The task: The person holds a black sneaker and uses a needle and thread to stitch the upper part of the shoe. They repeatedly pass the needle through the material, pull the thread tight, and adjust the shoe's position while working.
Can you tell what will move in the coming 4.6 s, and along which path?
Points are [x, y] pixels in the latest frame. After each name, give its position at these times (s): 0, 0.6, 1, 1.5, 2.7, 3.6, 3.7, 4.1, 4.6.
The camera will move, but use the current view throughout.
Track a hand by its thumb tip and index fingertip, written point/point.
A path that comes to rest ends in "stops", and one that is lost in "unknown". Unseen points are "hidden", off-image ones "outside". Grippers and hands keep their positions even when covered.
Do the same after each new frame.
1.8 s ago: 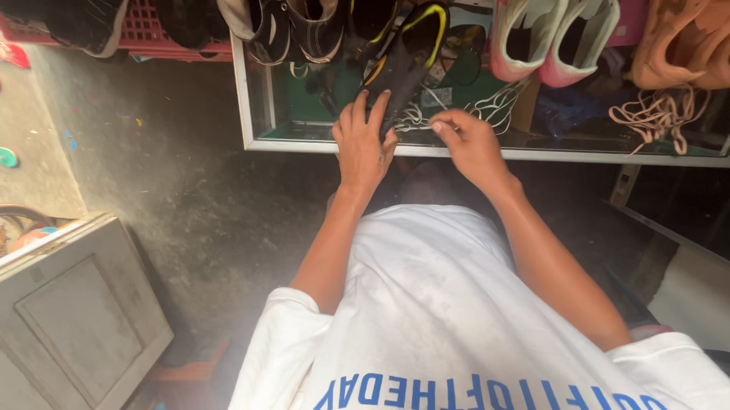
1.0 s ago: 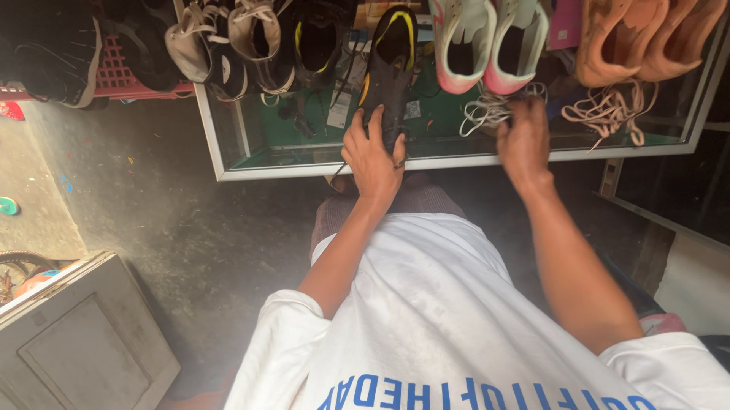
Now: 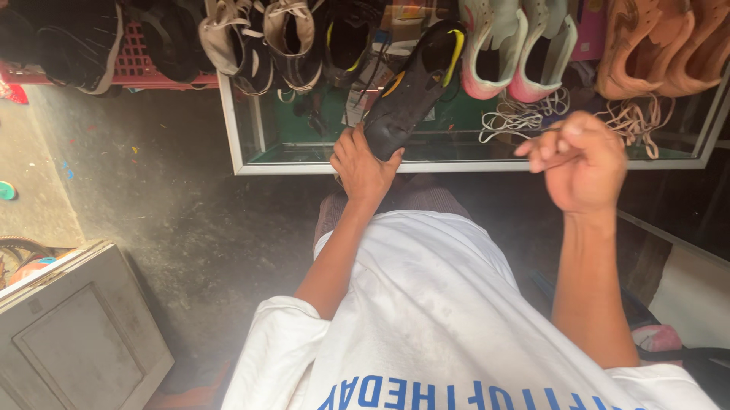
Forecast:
black sneaker with yellow trim: [412, 91] [407, 96] [401, 153] [410, 135] [403, 261] stops
black shoelace: [439, 120] [431, 136] [367, 161] [365, 156] [423, 129] [437, 104] [434, 113] [435, 136] [440, 179]
left hand: [402, 152]/[359, 124] [393, 154]/[354, 129] [342, 127]/[360, 93] [395, 162]/[391, 159] [330, 117]/[305, 85] outside outside [422, 36]/outside [429, 93]/[424, 74]
right hand: [575, 127]/[567, 150] [546, 150]/[539, 157] [440, 146]/[444, 103] [447, 169]/[449, 131] [469, 106]/[478, 87] outside outside [445, 35]/outside [448, 92]/[458, 54]

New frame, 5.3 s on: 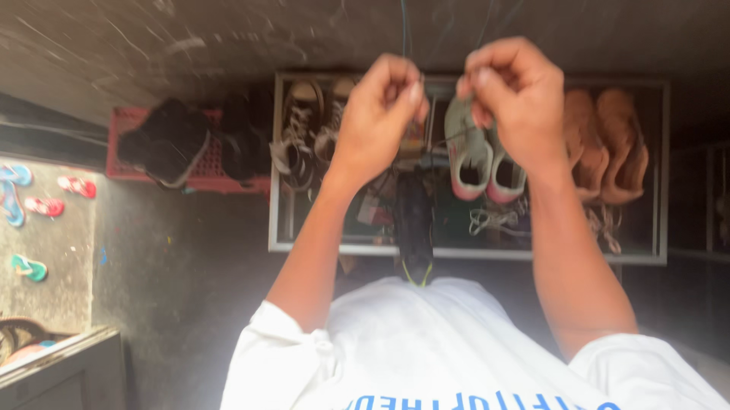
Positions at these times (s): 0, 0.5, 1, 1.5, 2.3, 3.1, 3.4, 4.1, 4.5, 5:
black sneaker with yellow trim: [415, 225] [412, 188] [413, 175] [416, 171] [415, 163] [413, 162] [413, 162] [415, 161] [418, 161] [422, 158]
black shoelace: [439, 142] [392, 157] [391, 153] [391, 147] [394, 147] [394, 147] [392, 147] [387, 134] [394, 138] [420, 141]
left hand: [413, 94]/[414, 89] [400, 176]/[395, 165] [395, 161]/[390, 160] [397, 155]/[395, 156] [396, 155]/[393, 153] [391, 153]/[388, 153] [393, 152]/[389, 152] [381, 140]/[383, 125] [373, 156]/[380, 132] [413, 148]/[410, 142]
right hand: [481, 76]/[478, 73] [407, 183]/[419, 165] [405, 174]/[414, 146] [406, 167]/[404, 138] [418, 158]/[441, 138] [419, 156]/[440, 136] [420, 157]/[439, 137] [430, 196]/[435, 169] [439, 103]/[437, 81] [442, 204]/[443, 192]

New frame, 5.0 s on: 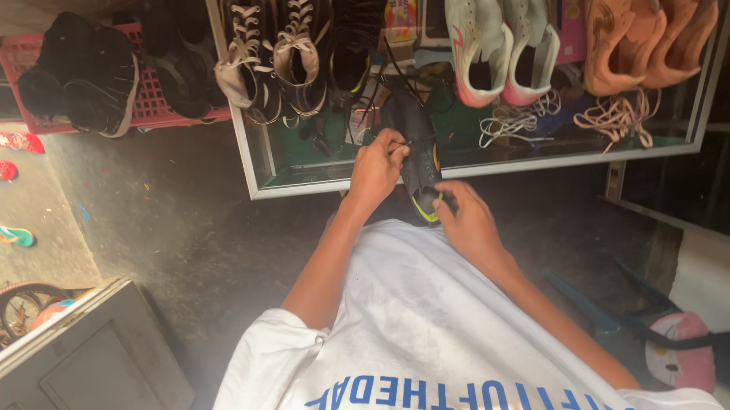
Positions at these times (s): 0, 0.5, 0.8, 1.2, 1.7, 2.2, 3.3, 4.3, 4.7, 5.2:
black shoelace: [411, 139] [427, 137] [430, 143] [427, 140] [425, 139] [424, 133] [423, 136] [423, 138] [421, 137] [416, 139]
left hand: [404, 147]/[401, 141] [419, 145]/[416, 141] [425, 150]/[423, 146] [420, 148]/[420, 144] [418, 149]/[418, 145] [411, 155]/[410, 150] [418, 156]/[411, 155] [416, 169]/[414, 162] [408, 163]/[407, 160] [414, 163]/[410, 159]
right hand: [440, 202]/[441, 189] [447, 183]/[440, 184] [459, 169]/[450, 164] [442, 157]/[426, 155] [443, 156]/[422, 158] [435, 160]/[427, 162] [433, 163]/[425, 167] [433, 170]/[425, 173] [430, 165]/[428, 169] [427, 168]/[423, 174]

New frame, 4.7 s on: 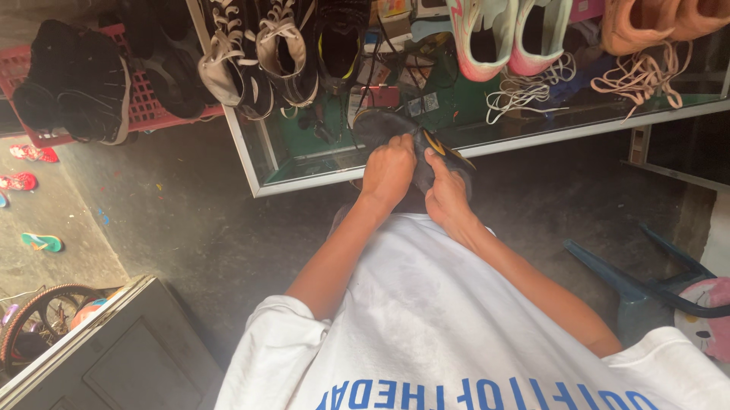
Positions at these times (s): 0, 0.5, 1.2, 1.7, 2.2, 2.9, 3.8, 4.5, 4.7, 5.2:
black sneaker with yellow trim: [419, 150] [416, 151] [412, 152] [411, 152] [410, 154] [408, 152] stops
black shoelace: [419, 123] [414, 125] [414, 123] [407, 125] [409, 131] [410, 125] [405, 126] [403, 128] stops
left hand: [407, 152]/[405, 148] [414, 151]/[409, 147] [404, 143]/[400, 144] [410, 157]/[407, 151] [396, 157]/[399, 150] [402, 147]/[397, 148] [394, 143]/[393, 141] [398, 146]/[394, 143] [393, 147]/[390, 144] [399, 154]/[392, 151]
right hand: [431, 151]/[430, 155] [428, 154]/[425, 159] [428, 151]/[425, 153] [422, 156]/[420, 153] [421, 156]/[422, 153] [418, 153]/[418, 149] [417, 149]/[413, 148] [420, 144]/[420, 146] [415, 148]/[412, 146] [410, 152]/[408, 152]

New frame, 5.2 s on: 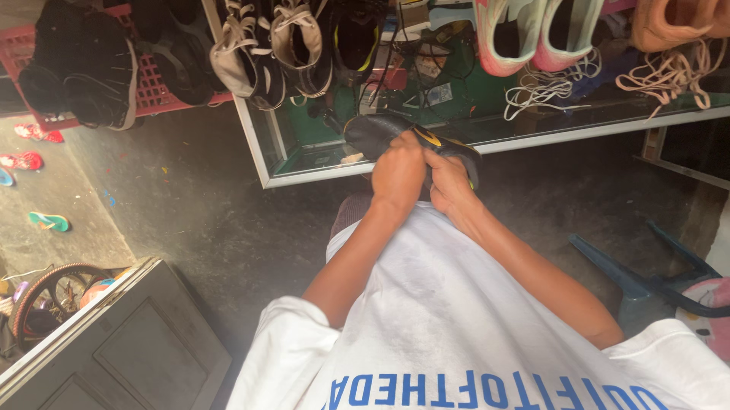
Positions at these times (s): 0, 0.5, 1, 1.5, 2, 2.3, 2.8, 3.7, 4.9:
black sneaker with yellow trim: [416, 148] [409, 150] [407, 149] [405, 148] [405, 147] [402, 154] stops
black shoelace: [412, 125] [407, 125] [403, 126] [403, 125] [403, 127] [394, 133] [398, 133] [397, 134] [392, 139]
left hand: [412, 151]/[405, 147] [393, 144]/[395, 138] [395, 140]/[394, 140] [394, 157]/[391, 143] [397, 147]/[390, 144] [391, 148]/[385, 145] [389, 158]/[389, 148] [391, 155]/[391, 148] [385, 153]/[381, 143]
right hand: [423, 149]/[421, 148] [420, 148]/[415, 144] [416, 150]/[414, 141] [409, 157]/[407, 152] [414, 152]/[410, 146] [412, 152]/[412, 148] [412, 154]/[407, 152] [415, 151]/[412, 148] [410, 155]/[407, 150]

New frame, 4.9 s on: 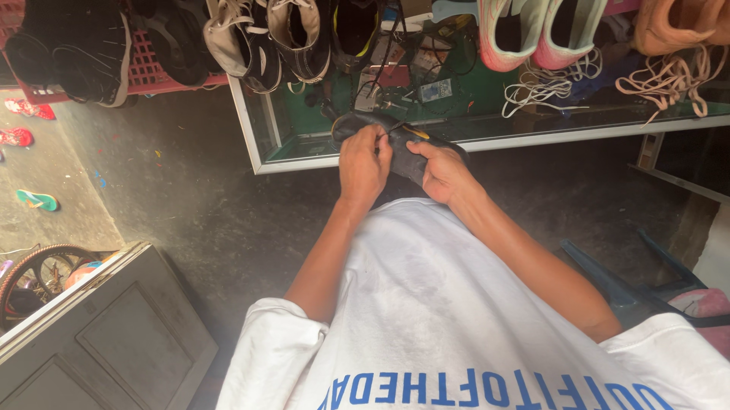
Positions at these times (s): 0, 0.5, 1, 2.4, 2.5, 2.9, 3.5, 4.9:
left hand: [386, 141]/[383, 131] [380, 142]/[379, 134] [386, 145]/[385, 137] [390, 141]/[389, 136] [389, 140]/[387, 134] [391, 148]/[387, 141] [392, 148]/[391, 143] [397, 148]/[396, 142]

